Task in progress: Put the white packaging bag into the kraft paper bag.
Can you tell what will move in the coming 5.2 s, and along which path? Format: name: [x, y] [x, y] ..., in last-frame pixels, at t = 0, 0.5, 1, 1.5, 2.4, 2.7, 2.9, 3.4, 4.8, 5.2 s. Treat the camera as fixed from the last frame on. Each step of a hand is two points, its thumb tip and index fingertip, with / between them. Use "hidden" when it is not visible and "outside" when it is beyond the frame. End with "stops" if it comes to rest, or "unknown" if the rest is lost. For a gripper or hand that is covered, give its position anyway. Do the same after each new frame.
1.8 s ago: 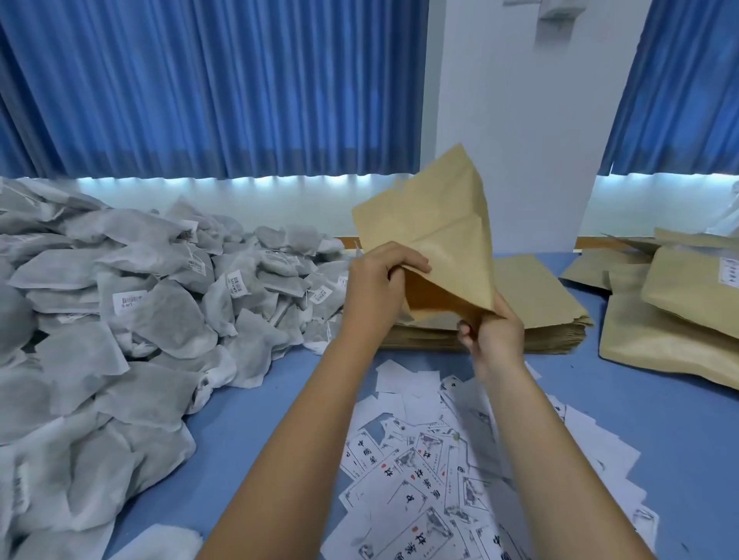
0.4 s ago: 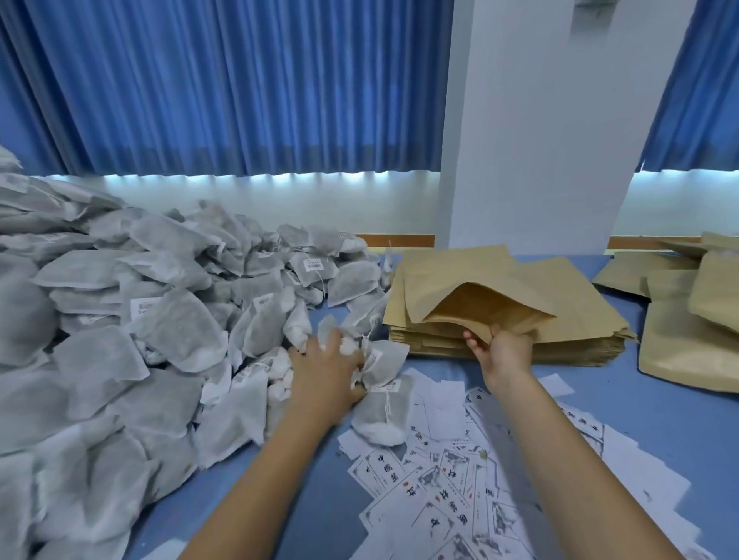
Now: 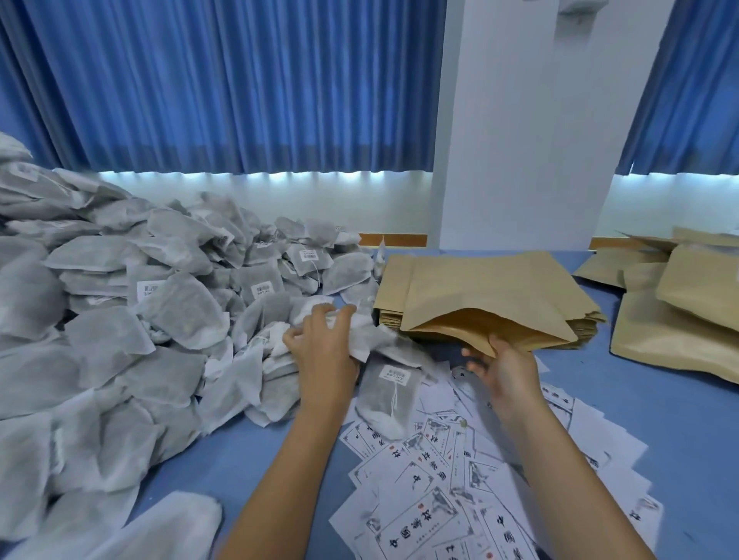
kraft paper bag: [483, 298] [507, 308] [513, 307] [486, 296] [465, 287] [429, 293] [475, 298] [492, 302] [450, 298] [473, 300]
bunch of white sachets: [358, 335] [405, 358] [406, 354] [495, 358] hidden hidden hidden [478, 306] hidden hidden
bunch of white sachets: [389, 395] [389, 395] [389, 395] [389, 395] [389, 395] [389, 395] [389, 395] [418, 367] [469, 346] [506, 339]
left hand: [336, 362]/[349, 315] [393, 363]/[389, 328] [395, 365]/[420, 326] [494, 369]/[506, 327] [479, 298]/[481, 288] [441, 313]/[429, 308] [474, 350]/[479, 345] [416, 378]/[398, 344] [457, 300]/[447, 293] [470, 361]/[459, 356]
right hand: [488, 335]/[482, 333] [505, 350]/[499, 338] [515, 346]/[513, 337] [494, 351]/[484, 336] [470, 353]/[465, 349] [447, 353]/[438, 347] [481, 355]/[479, 345] [492, 346]/[483, 342] [462, 356]/[455, 332] [476, 354]/[471, 347]

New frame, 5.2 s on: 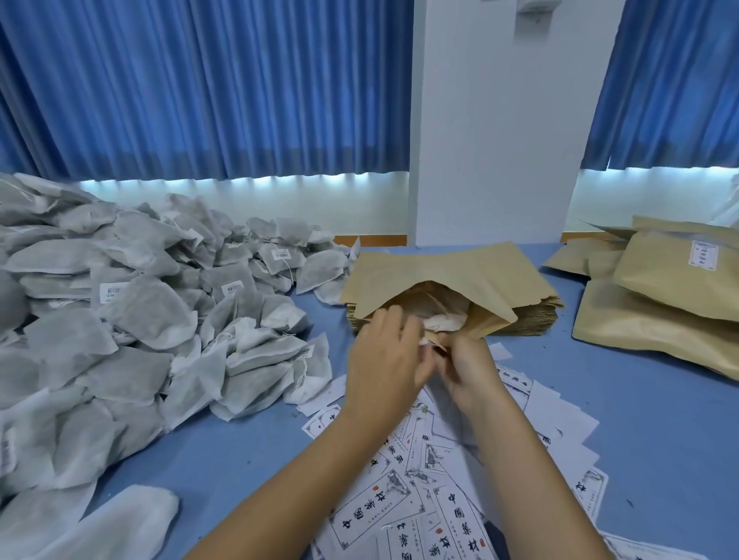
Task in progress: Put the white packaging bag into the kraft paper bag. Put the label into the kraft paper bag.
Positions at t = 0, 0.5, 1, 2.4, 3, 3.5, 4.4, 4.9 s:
kraft paper bag: [430, 289] [433, 291] [421, 287] [422, 291] [441, 295] stops
bunch of white sachets: [436, 318] [421, 330] [445, 312] [454, 304] [440, 318] [435, 324] stops
left hand: [423, 346]/[413, 342] [397, 328]/[404, 315] [420, 280]/[423, 279] [427, 299]/[430, 283] [410, 398]/[395, 353] [407, 380]/[398, 360] [399, 363]/[402, 371] [393, 383]/[393, 370]
right hand: [435, 341]/[429, 334] [433, 339]/[428, 334] [433, 338]/[432, 324] [435, 354]/[423, 338] [443, 348]/[440, 335] stops

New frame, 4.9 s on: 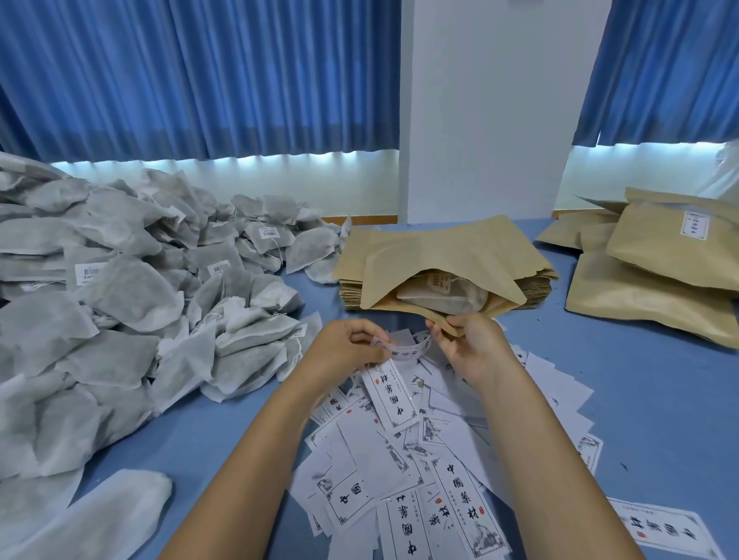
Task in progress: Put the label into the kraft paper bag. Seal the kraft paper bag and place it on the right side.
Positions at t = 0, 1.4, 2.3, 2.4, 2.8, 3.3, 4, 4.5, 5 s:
kraft paper bag: [439, 271] [427, 261] [436, 261] [431, 262] [391, 267] [381, 273] [393, 276] stops
left hand: [389, 358]/[389, 344] [415, 298]/[431, 303] [429, 304]/[430, 303] [420, 296]/[424, 293] [389, 302]/[389, 291] [403, 310]/[413, 279] [373, 318]/[380, 317] [361, 309]/[354, 308] [371, 319]/[365, 314]
right hand: [443, 324]/[440, 309] [429, 320]/[421, 318] [447, 332]/[442, 318] [442, 332]/[436, 319] [416, 326]/[415, 318] [412, 315]/[411, 309] [419, 323]/[418, 315] [448, 320]/[451, 329] [432, 315]/[440, 321]

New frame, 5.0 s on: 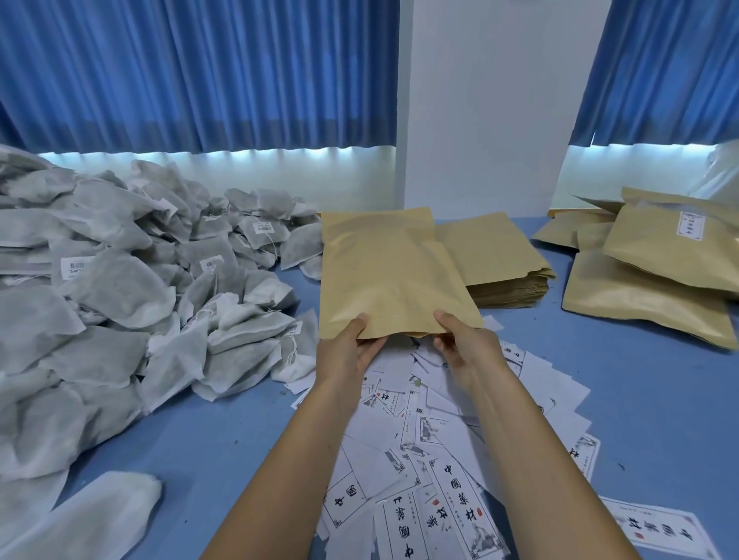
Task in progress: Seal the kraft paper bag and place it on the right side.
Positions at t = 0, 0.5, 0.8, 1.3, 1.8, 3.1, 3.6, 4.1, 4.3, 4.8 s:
kraft paper bag: [390, 274] [397, 275] [402, 276] [414, 274] [421, 276] [377, 274] [498, 256] [716, 273] [729, 203] [726, 208]
left hand: [368, 316]/[362, 312] [375, 316]/[371, 313] [381, 319]/[375, 314] [376, 317]/[378, 324] [386, 322]/[391, 331] [375, 324]/[365, 316] [469, 287]/[466, 278] outside outside [485, 295]/[487, 279]
right hand: [429, 313]/[438, 319] [412, 317]/[421, 310] [406, 317]/[416, 310] [409, 320]/[420, 313] [393, 322]/[402, 322] [433, 315]/[428, 319] [594, 312]/[579, 327] outside outside [661, 317]/[649, 303]

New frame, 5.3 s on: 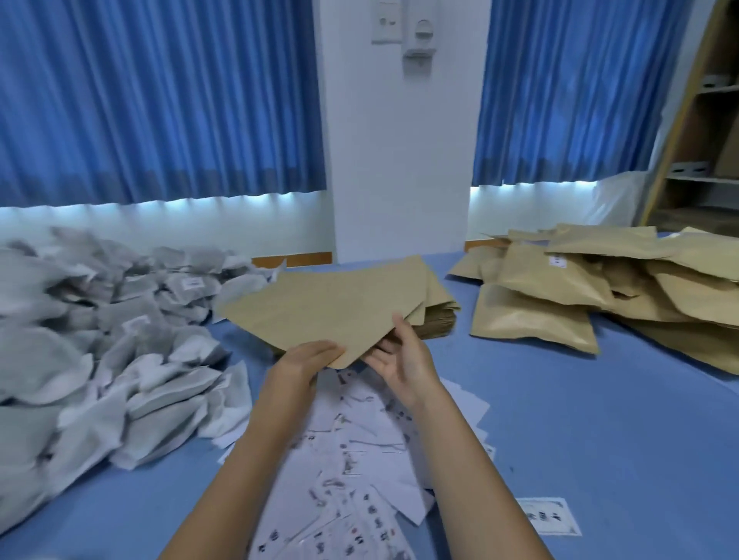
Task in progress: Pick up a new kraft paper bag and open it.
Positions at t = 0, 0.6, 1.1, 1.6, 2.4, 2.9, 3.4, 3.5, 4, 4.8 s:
kraft paper bag: [329, 306] [287, 320] [293, 323] [268, 336] [292, 335] [255, 316] [260, 334] [239, 325] [287, 332] [304, 336]
bunch of white sachets: hidden [164, 403] [164, 403] [164, 403] [164, 403] [164, 403] [164, 403] [164, 403] [168, 396] [222, 382]
bunch of white sachets: hidden hidden hidden [218, 407] [218, 407] [218, 407] [218, 407] [218, 407] [218, 407] [247, 417]
left hand: [300, 377]/[334, 352] [310, 372]/[322, 355] [303, 367]/[314, 353] [324, 382]/[324, 374] [314, 371]/[314, 367] [280, 360]/[280, 365] [269, 363]/[292, 342] [233, 370]/[262, 330] [212, 403]/[169, 370] [241, 393]/[209, 368]
right hand: [387, 318]/[375, 317] [346, 348]/[337, 356] [347, 346]/[335, 350] [332, 368]/[334, 378] [327, 373]/[309, 373] [310, 369]/[292, 358] [351, 384]/[330, 367] [349, 377]/[335, 343] [359, 371]/[350, 355] [362, 365]/[355, 353]

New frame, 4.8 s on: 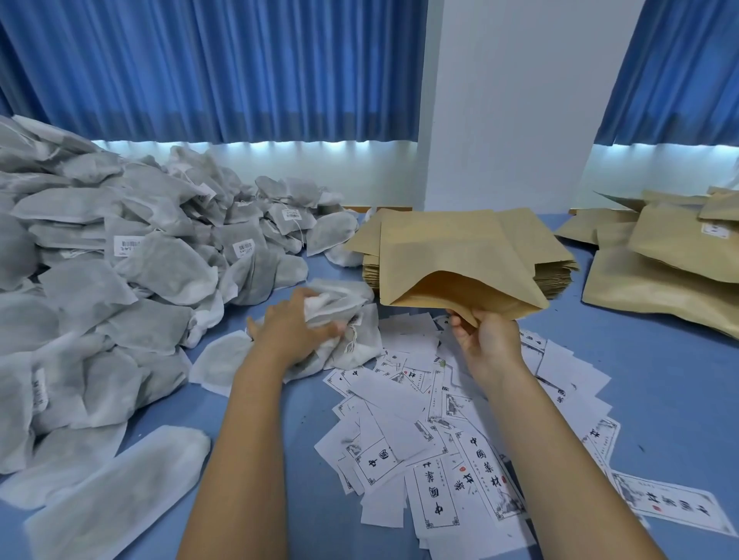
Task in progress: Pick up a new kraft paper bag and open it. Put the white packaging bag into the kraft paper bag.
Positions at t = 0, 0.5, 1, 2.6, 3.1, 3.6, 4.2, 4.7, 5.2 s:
kraft paper bag: [453, 261] [454, 263] [453, 264] [465, 264] [483, 258] [425, 244] [459, 257] [463, 258] [454, 245]
bunch of white sachets: [333, 306] [339, 304] [337, 277] [392, 349] [446, 274] [453, 264] [467, 268] [470, 270] hidden
bunch of white sachets: [352, 343] [353, 342] [347, 366] [340, 298] [340, 298] [340, 298] [360, 326] [369, 336] [474, 297]
left hand: [344, 321]/[313, 294] [337, 321]/[325, 281] [329, 291]/[320, 264] [391, 323]/[415, 289] [441, 282]/[463, 281] [427, 244]/[419, 243] [341, 331]/[365, 278] [362, 330]/[384, 297] [448, 285]/[454, 260]
right hand: [469, 312]/[464, 298] [470, 313]/[463, 301] [468, 310]/[465, 301] [470, 300]/[460, 295] [458, 310]/[449, 300] [432, 312]/[425, 310] [471, 299]/[461, 299] [475, 303]/[466, 304] [460, 309]/[459, 308]

